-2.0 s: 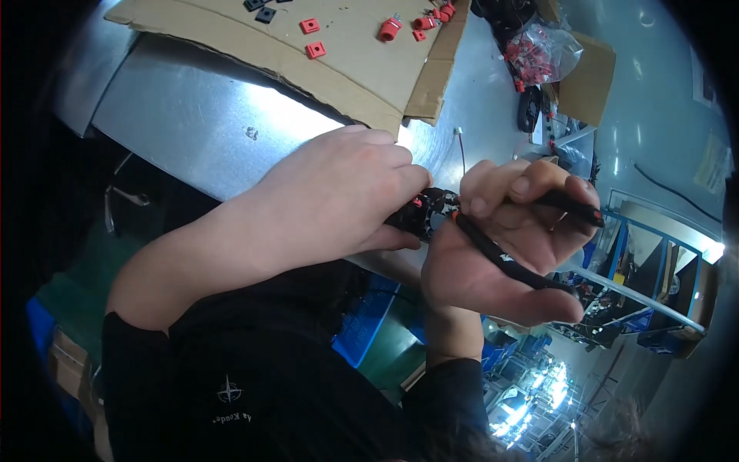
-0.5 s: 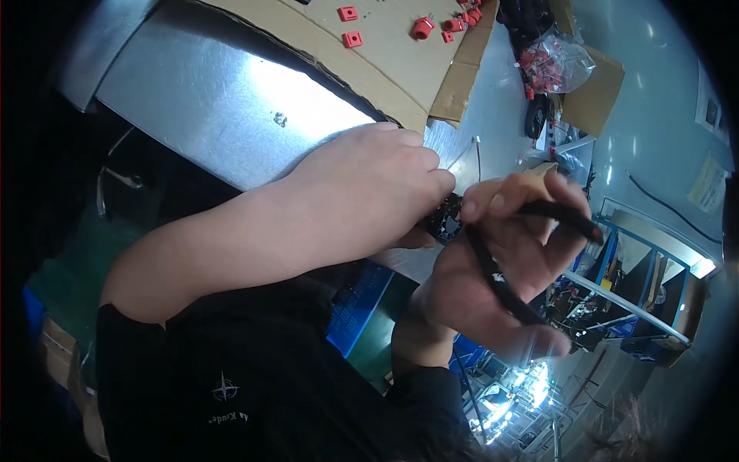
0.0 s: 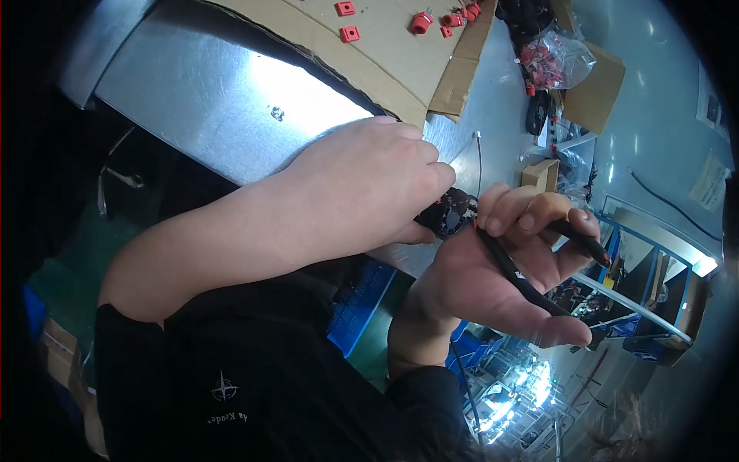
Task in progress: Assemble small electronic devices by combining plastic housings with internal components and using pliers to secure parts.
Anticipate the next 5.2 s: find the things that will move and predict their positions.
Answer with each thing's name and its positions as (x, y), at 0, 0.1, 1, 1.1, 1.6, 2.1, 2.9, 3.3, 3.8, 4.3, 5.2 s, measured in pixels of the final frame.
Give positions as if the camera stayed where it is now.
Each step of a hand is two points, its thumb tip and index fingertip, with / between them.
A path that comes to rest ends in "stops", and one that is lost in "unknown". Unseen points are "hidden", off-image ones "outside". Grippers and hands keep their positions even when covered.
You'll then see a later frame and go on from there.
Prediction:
black-handled cutting pliers: (501, 240) (502, 241) (526, 215) (524, 208) (527, 224) (576, 229) (535, 249) (527, 238) (524, 246) (509, 259) (501, 279)
black plastic housing with fan and wire: (434, 213) (435, 212) (435, 212) (436, 211) (430, 219) (442, 223) (433, 217) (430, 216) (427, 212) (432, 213) (433, 234)
left hand: (420, 230)/(422, 185) (422, 229)/(423, 186) (411, 227)/(427, 183) (413, 229)/(423, 185) (409, 238)/(421, 198) (411, 244)/(431, 197) (407, 232)/(413, 193) (398, 230)/(427, 189) (410, 232)/(425, 190) (419, 240)/(416, 201) (411, 252)/(420, 212)
right hand: (573, 373)/(585, 218) (576, 372)/(582, 212) (612, 259)/(553, 233) (617, 243)/(557, 229) (626, 231)/(545, 254) (627, 318)/(632, 237) (608, 324)/(575, 226) (611, 313)/(568, 225) (595, 323)/(537, 219) (564, 335)/(544, 237) (548, 384)/(547, 270)

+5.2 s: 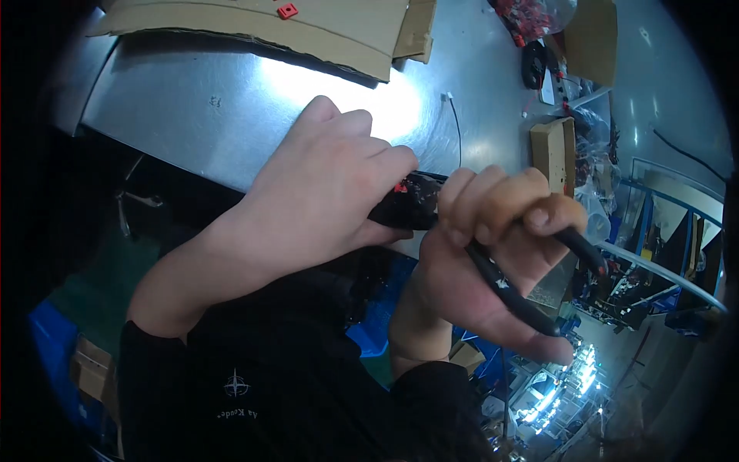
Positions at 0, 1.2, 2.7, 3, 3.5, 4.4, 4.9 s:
black-handled cutting pliers: (485, 237) (533, 255) (564, 187) (548, 198) (547, 194) (543, 204) (542, 203)
black plastic housing with fan and wire: (416, 201) (429, 208) (443, 168) (443, 170) (450, 168) stops
left hand: (395, 225)/(395, 177) (403, 236)/(416, 176) (425, 195)/(455, 148) (411, 192)/(457, 142) (427, 188)/(458, 139) (430, 178)/(447, 133) (423, 178)/(447, 135)
right hand: (566, 381)/(545, 216) (593, 353)/(596, 244) (647, 268)/(595, 160) (638, 268)/(590, 170) (625, 286)/(590, 177) (619, 307)/(599, 190) (617, 305)/(596, 189)

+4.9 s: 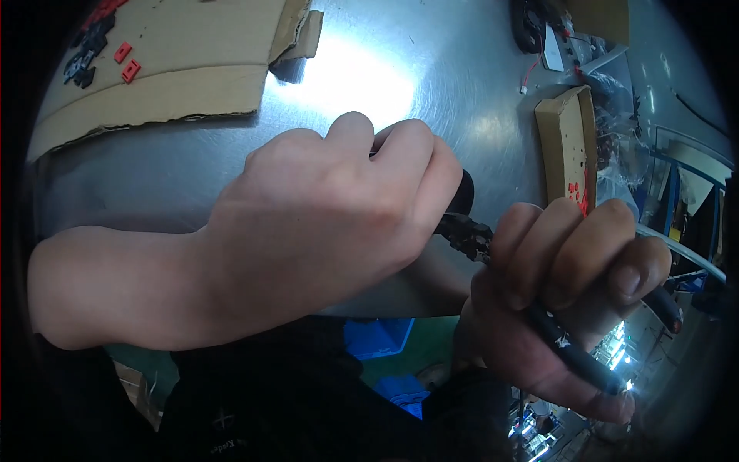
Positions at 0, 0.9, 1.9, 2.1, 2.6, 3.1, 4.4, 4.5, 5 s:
black-handled cutting pliers: (533, 277) (537, 267) (548, 243) (538, 220) (535, 216) (539, 226) (559, 243) (567, 261) (548, 306)
black plastic housing with fan and wire: (410, 194) (412, 193) (402, 192) (400, 190) (400, 192) (398, 189) (387, 175) (388, 181) (389, 209)
left hand: (375, 209)/(395, 146) (381, 209)/(396, 147) (366, 214)/(407, 141) (364, 217)/(406, 141) (367, 216)/(407, 141) (363, 217)/(409, 140) (392, 214)/(392, 143) (389, 218)/(394, 147) (374, 240)/(402, 170)
right hand: (606, 449)/(637, 278) (626, 444)/(637, 254) (660, 329)/(629, 214) (668, 258)/(606, 164) (665, 241)/(601, 155) (663, 274)/(603, 184) (644, 305)/(620, 183) (648, 332)/(645, 214) (614, 426)/(620, 290)

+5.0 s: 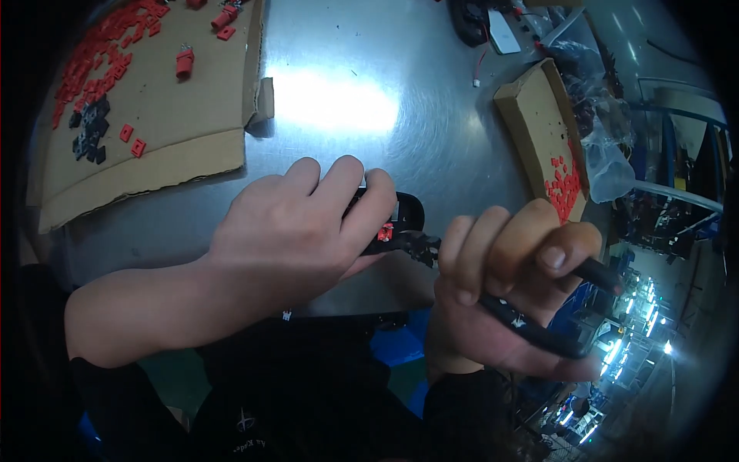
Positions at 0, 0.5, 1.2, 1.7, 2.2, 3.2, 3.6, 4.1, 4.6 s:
black-handled cutting pliers: (491, 283) (456, 303) (512, 265) (478, 229) (538, 265) (525, 230) (487, 242) (463, 248) (489, 242)
black plastic housing with fan and wire: (365, 222) (371, 225) (368, 215) (358, 227) (353, 217) (342, 196) (345, 202) (369, 204) (369, 200)
left hand: (360, 250)/(367, 188) (362, 245)/(363, 181) (372, 239)/(356, 190) (352, 257)/(358, 204) (384, 256)/(386, 201) (362, 231)/(337, 169) (357, 238)/(343, 176) (355, 236)/(345, 185) (369, 228)/(350, 177)
right hand: (597, 399)/(561, 258) (526, 453)/(501, 281) (648, 345)/(608, 177) (659, 308)/(467, 182) (578, 343)/(380, 269) (642, 305)/(577, 100) (608, 334)/(550, 159) (595, 402)/(536, 211) (626, 350)/(563, 180)

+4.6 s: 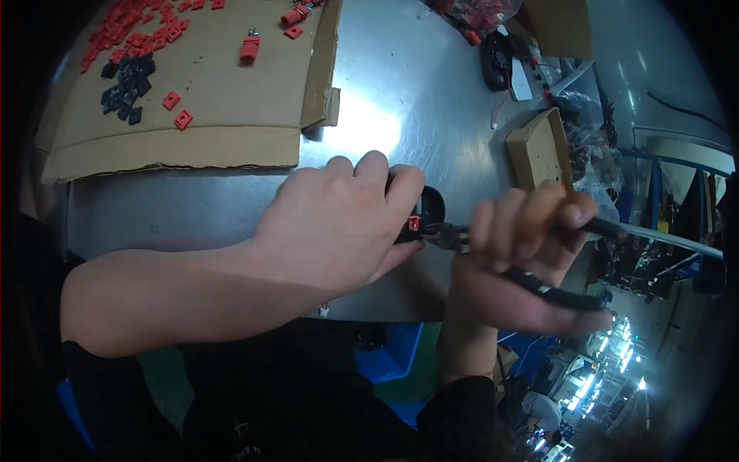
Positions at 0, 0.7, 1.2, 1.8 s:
black-handled cutting pliers: (514, 256) (493, 265) (488, 263) (484, 259)
black plastic housing with fan and wire: (398, 215) (406, 224) (412, 221) (413, 224)
left hand: (393, 241)/(386, 191) (379, 257)/(391, 202) (388, 250)/(390, 200) (389, 249)/(390, 199)
right hand: (614, 342)/(574, 213) (578, 401)/(553, 227) (578, 395)/(553, 202) (565, 415)/(549, 224)

